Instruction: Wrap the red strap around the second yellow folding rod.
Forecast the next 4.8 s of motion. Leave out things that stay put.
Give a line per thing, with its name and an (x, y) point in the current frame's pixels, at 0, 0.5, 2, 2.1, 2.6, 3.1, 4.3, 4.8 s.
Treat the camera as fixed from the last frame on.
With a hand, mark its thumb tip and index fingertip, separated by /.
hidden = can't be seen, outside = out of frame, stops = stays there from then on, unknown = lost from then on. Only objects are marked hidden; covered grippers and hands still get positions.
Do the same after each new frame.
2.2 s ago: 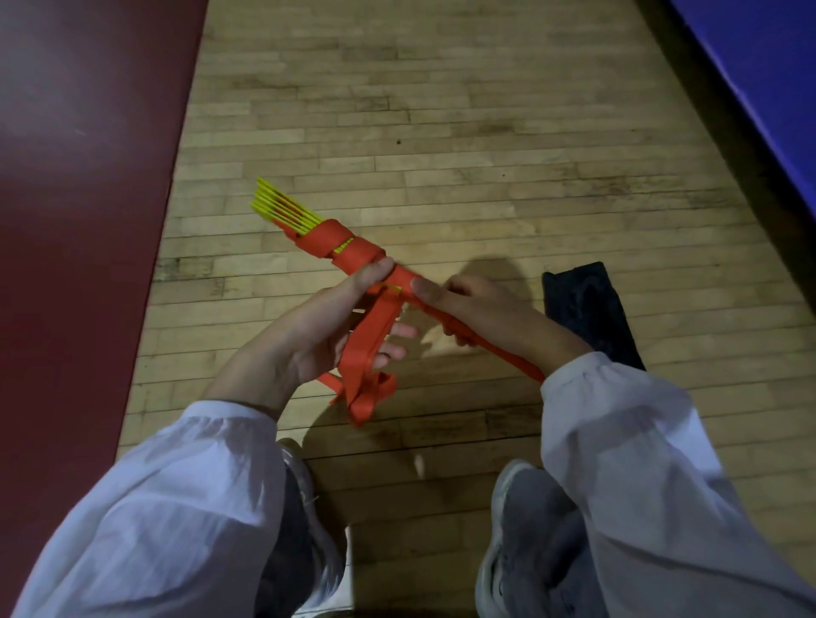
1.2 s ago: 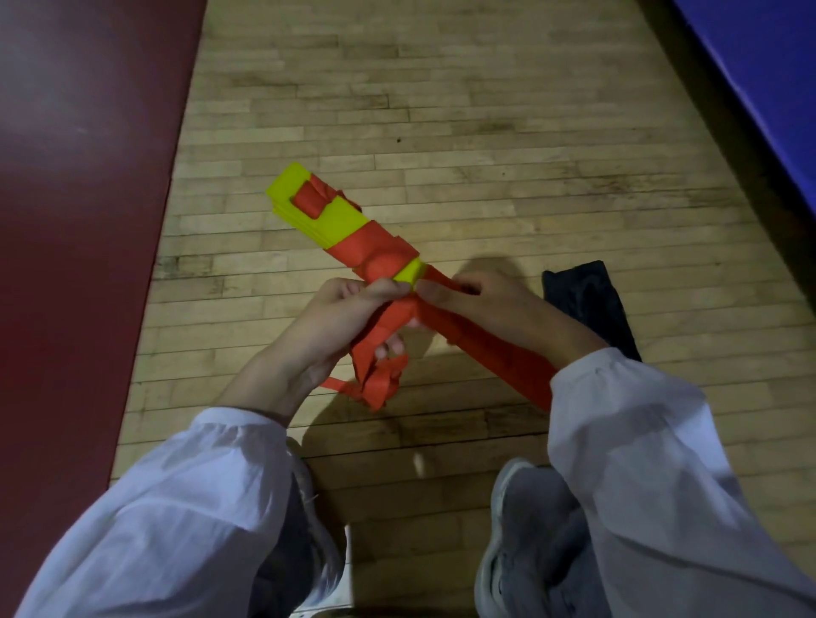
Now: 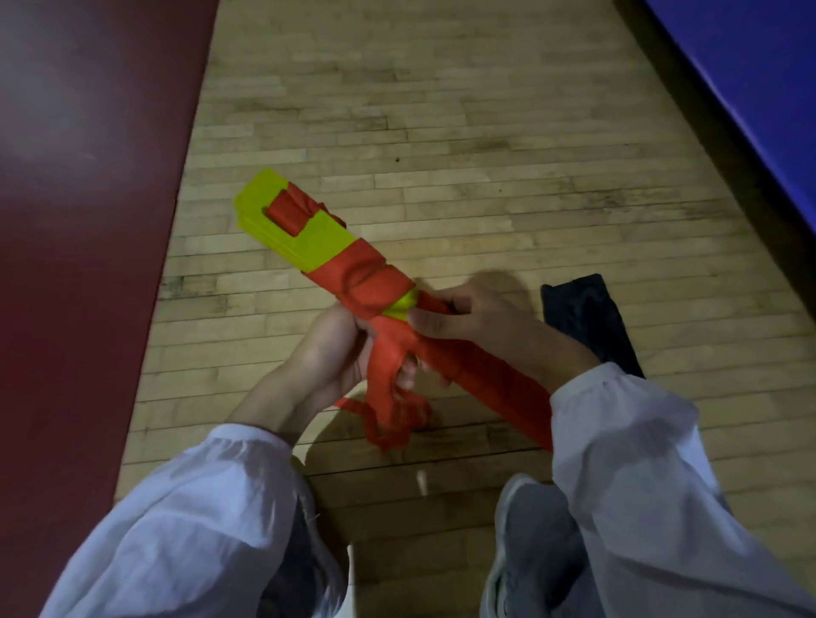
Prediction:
yellow folding rod bundle: (414, 319) (430, 308) (418, 325) (415, 325) (420, 326) (413, 315) (425, 315) (420, 326)
red strap: (385, 359) (373, 360) (361, 360) (358, 358) (355, 348) (348, 345) (359, 353) (356, 360)
left hand: (393, 326)/(425, 332) (415, 308)/(425, 335) (397, 289)/(399, 329) (393, 290)/(399, 330) (408, 281)/(401, 326) (391, 275)/(396, 313) (400, 278)/(416, 320) (396, 276)/(401, 317)
right hand: (401, 314)/(407, 340) (398, 320)/(421, 326) (379, 342)/(405, 335) (382, 328)/(410, 346) (411, 285)/(407, 356) (403, 296)/(410, 330) (399, 342)/(416, 344) (390, 350)/(427, 360)

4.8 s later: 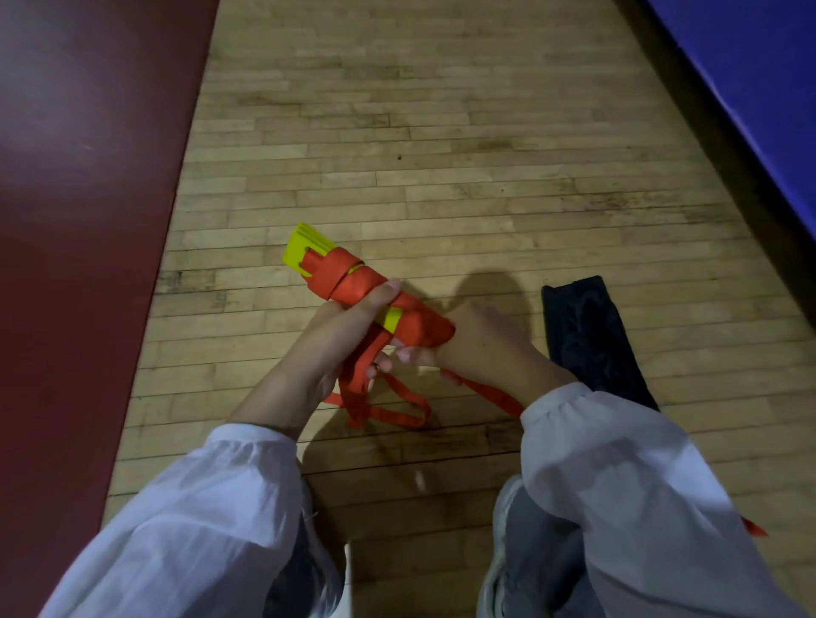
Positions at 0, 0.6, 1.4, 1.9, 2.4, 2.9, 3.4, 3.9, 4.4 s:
yellow folding rod bundle: (426, 326) (427, 326) (427, 320) (433, 314) (439, 308) (438, 312) (432, 314) (438, 308) (432, 316)
red strap: (361, 359) (362, 352) (359, 350) (367, 346) (379, 343) (366, 347) (361, 351) (364, 351) (351, 351)
left hand: (403, 275)/(407, 316) (405, 273)/(410, 304) (397, 288)/(400, 312) (405, 287)/(419, 314) (338, 237)/(410, 280) (351, 269)/(392, 303) (370, 261)/(374, 293) (297, 291)/(388, 308) (384, 253)/(394, 314)
right hand: (395, 350)/(432, 360) (418, 295)/(424, 358) (391, 329)/(412, 326) (421, 333)/(423, 345) (412, 318)/(431, 350) (410, 321)/(431, 344) (403, 329)/(434, 353) (408, 320)/(435, 346) (398, 339)/(441, 351)

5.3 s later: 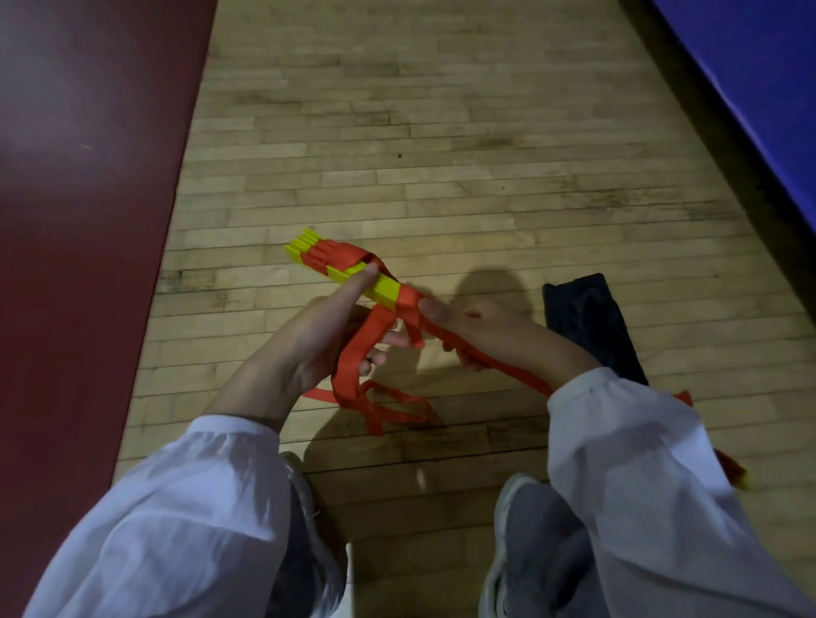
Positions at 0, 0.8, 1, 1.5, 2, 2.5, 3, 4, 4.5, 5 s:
yellow folding rod bundle: (433, 321) (439, 330) (437, 320) (442, 318) (441, 324) (444, 339) (442, 317) (443, 331) (434, 332) (441, 343)
red strap: (354, 352) (360, 352) (364, 348) (349, 354) (347, 356) (348, 351) (347, 349) (342, 355) (332, 360) (314, 347)
left hand: (382, 261)/(405, 319) (374, 291)/(396, 304) (382, 286)/(403, 295) (391, 268)/(404, 301) (382, 274)/(390, 305) (385, 274)/(394, 301) (384, 265)/(396, 323) (383, 298)/(401, 314) (377, 275)/(384, 337) (359, 264)/(371, 315)
right hand: (423, 298)/(436, 352) (425, 311)/(439, 356) (425, 318)/(439, 351) (417, 322)/(452, 347) (402, 343)/(442, 347) (429, 310)/(426, 345) (428, 304)/(440, 343) (431, 343)/(443, 357) (400, 357)/(428, 360) (423, 313)/(434, 369)

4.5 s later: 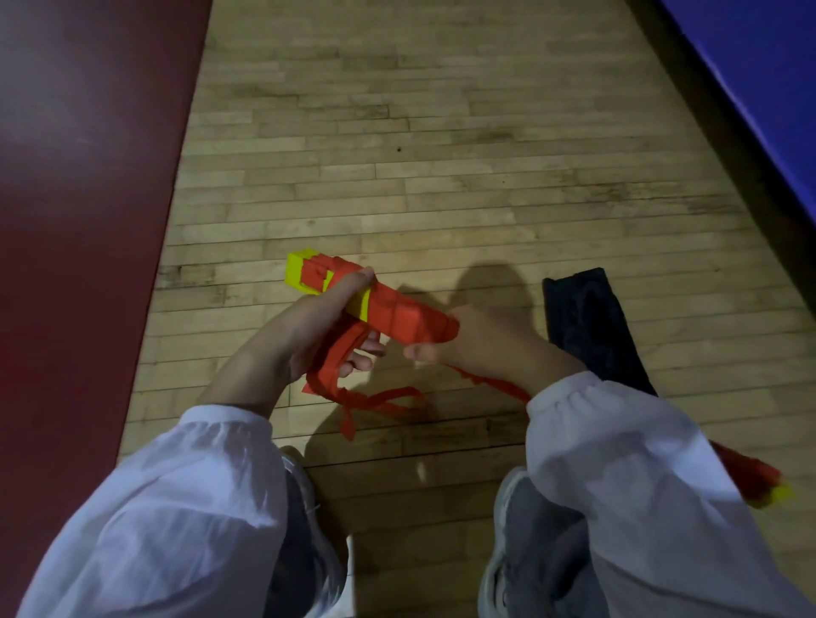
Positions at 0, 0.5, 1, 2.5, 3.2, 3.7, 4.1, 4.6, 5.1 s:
yellow folding rod bundle: (433, 326) (440, 337) (429, 326) (422, 318) (427, 321) (424, 297) (417, 304) (421, 300) (410, 310)
red strap: (331, 354) (313, 341) (324, 349) (331, 351) (336, 336) (338, 335) (330, 341) (341, 331) (339, 349)
left hand: (376, 268)/(383, 331) (358, 257)/(371, 309) (358, 256)/(370, 315) (372, 262)/(383, 306) (374, 251)/(386, 292) (371, 252)/(384, 297) (361, 265)/(360, 294) (376, 253)/(387, 299) (380, 255)/(388, 304)
right hand: (399, 350)/(427, 354) (423, 306)/(434, 363) (398, 309)/(421, 338) (393, 331)/(419, 345) (414, 287)/(414, 327) (405, 295)/(419, 291) (390, 314)/(410, 305) (414, 288)/(428, 310) (392, 315)/(410, 302)

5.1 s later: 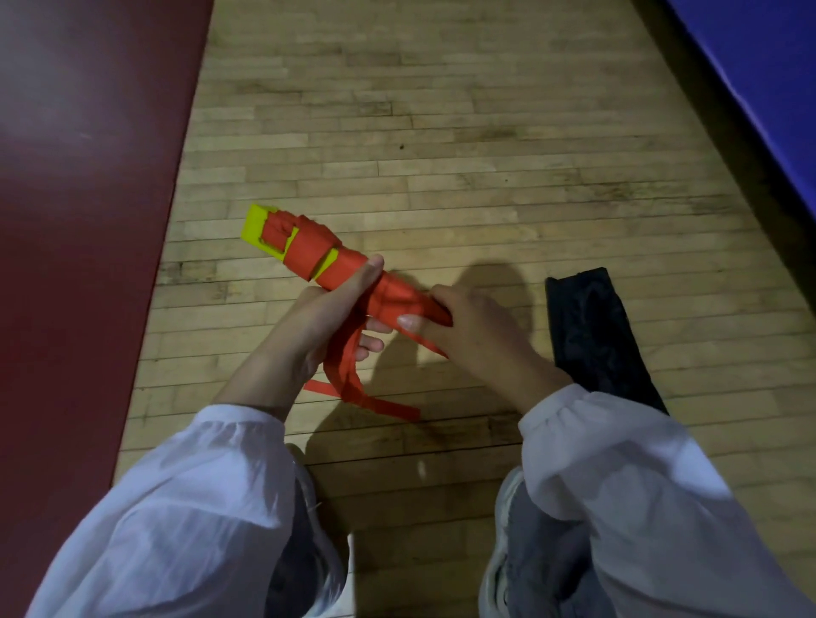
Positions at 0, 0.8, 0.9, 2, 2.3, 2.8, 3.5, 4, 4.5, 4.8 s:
yellow folding rod bundle: (414, 308) (425, 325) (425, 322) (424, 311) (420, 303) (421, 311) (422, 313) (409, 308) (411, 314) (419, 315)
red strap: (343, 347) (350, 341) (351, 341) (350, 337) (355, 338) (355, 361) (348, 334) (353, 340) (346, 329) (359, 333)
left hand: (385, 253)/(393, 302) (399, 260)/(396, 290) (401, 261)/(397, 291) (396, 279)/(405, 292) (400, 281)/(415, 298) (422, 284)/(414, 317) (397, 262)/(403, 294) (388, 253)/(399, 284) (383, 272)/(388, 284) (397, 282)/(419, 301)
right hand: (397, 314)/(414, 300) (420, 290)/(407, 345) (418, 293)/(408, 346) (423, 281)/(412, 307) (409, 297)/(419, 312) (396, 327)/(403, 293) (427, 285)/(418, 325) (400, 303)/(412, 313) (426, 295)/(415, 319) (428, 285)/(408, 359)

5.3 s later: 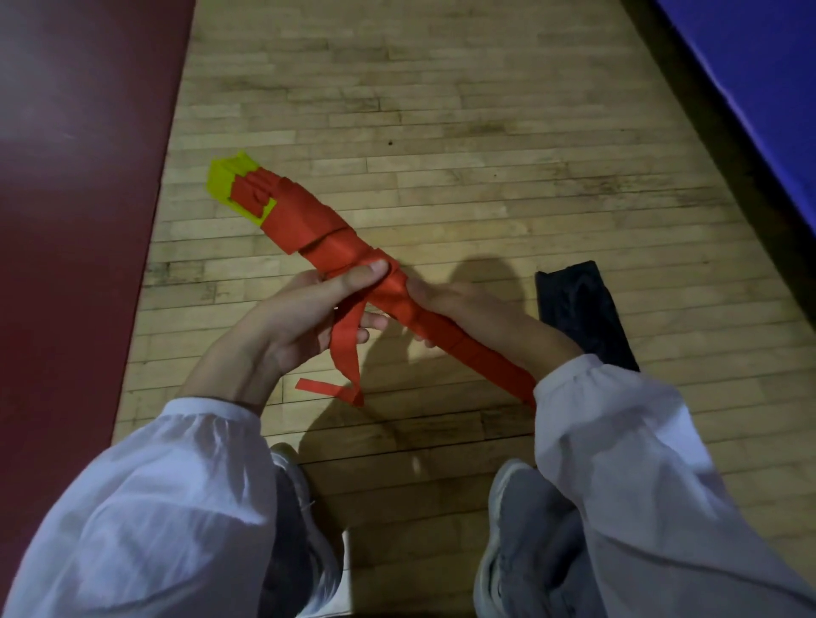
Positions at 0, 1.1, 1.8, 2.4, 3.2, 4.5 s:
yellow folding rod bundle: (402, 301) (406, 320) (413, 304) (397, 289) (404, 295) (400, 313)
red strap: (344, 334) (336, 337) (350, 341) (361, 340) (342, 325) (341, 333)
left hand: (391, 263)/(402, 273) (379, 292)/(391, 296) (399, 287)/(412, 283) (389, 258)/(403, 282) (351, 255)/(385, 271) (381, 264)/(380, 284)
right hand: (404, 276)/(397, 318) (421, 260)/(406, 304) (420, 269)/(409, 300) (394, 287)/(407, 299) (406, 287)/(418, 318) (404, 296)/(407, 353)

